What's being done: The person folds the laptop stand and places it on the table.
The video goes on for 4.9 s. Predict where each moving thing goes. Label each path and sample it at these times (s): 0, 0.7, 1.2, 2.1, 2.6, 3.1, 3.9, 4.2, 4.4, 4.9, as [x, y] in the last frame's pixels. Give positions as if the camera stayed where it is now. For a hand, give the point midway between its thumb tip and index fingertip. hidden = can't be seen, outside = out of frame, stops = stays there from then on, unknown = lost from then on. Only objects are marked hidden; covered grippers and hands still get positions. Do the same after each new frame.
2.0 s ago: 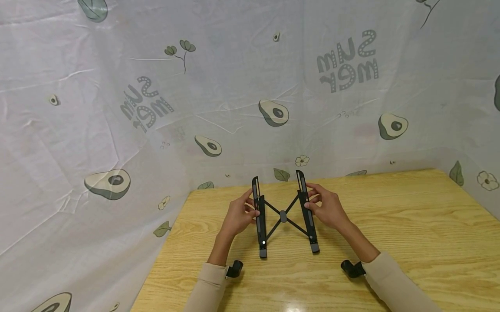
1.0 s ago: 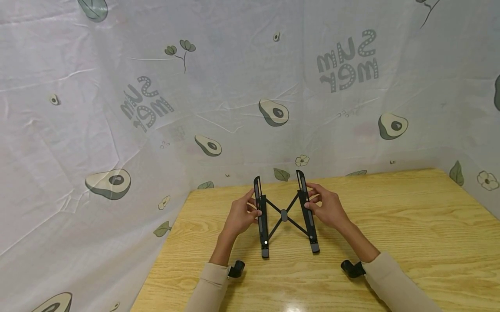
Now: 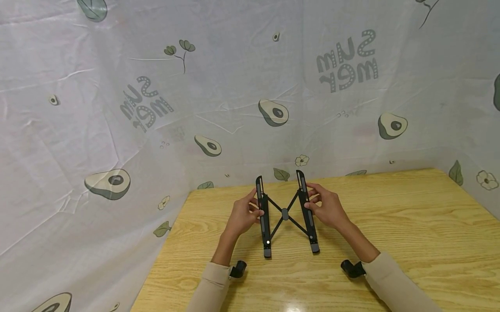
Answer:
black folding laptop stand: [285, 214] [285, 214] [285, 213] [287, 213] [287, 212] [288, 211] [289, 211] [290, 211] [292, 211] [295, 213]
left hand: [254, 198] [255, 199] [259, 200] [261, 199] [263, 200] [264, 199] [267, 200] [269, 200] [273, 200] [282, 199]

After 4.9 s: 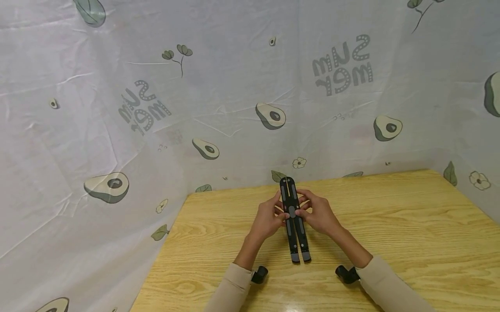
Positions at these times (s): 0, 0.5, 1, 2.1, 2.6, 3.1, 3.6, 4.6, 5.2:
left hand: [279, 201] [279, 201] [280, 201] [281, 203] [281, 205] [283, 206] [282, 203] [276, 191] [276, 190]
right hand: [290, 200] [290, 200] [290, 201] [291, 208] [293, 214] [293, 214] [294, 218] [295, 228] [298, 236]

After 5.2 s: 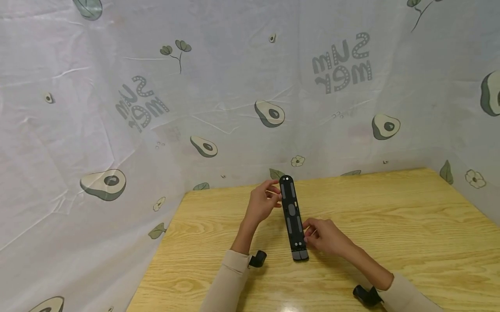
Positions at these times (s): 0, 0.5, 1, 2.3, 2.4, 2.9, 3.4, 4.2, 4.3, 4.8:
black folding laptop stand: [293, 215] [293, 216] [289, 218] [288, 221] stops
right hand: [297, 234] [296, 237] [290, 241] [285, 246] [284, 246] [284, 246] [284, 252] [282, 253] stops

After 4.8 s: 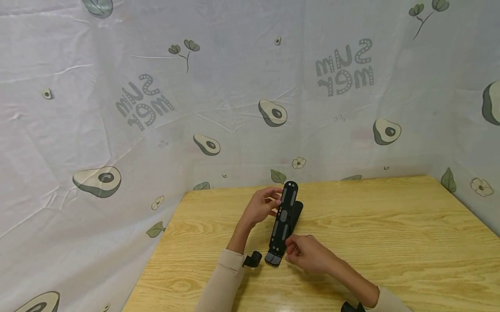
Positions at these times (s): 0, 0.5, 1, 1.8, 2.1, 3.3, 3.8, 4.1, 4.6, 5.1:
left hand: [277, 196] [275, 200] [273, 211] [271, 226] [269, 229] [271, 224] [271, 222] [272, 221] [272, 219] [273, 216]
right hand: [279, 253] [279, 253] [284, 243] [295, 213] [291, 198] [294, 194] [297, 196] [298, 198] [300, 200] [301, 202]

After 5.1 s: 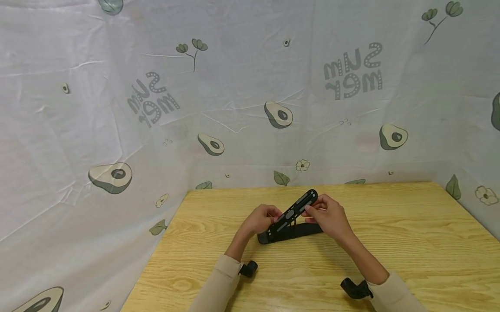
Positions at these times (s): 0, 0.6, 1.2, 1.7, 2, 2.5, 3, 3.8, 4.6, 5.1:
right hand: [302, 206] [302, 206] [303, 205] [307, 206] [314, 207] [319, 211] [318, 214] [317, 217] [320, 221] [321, 225]

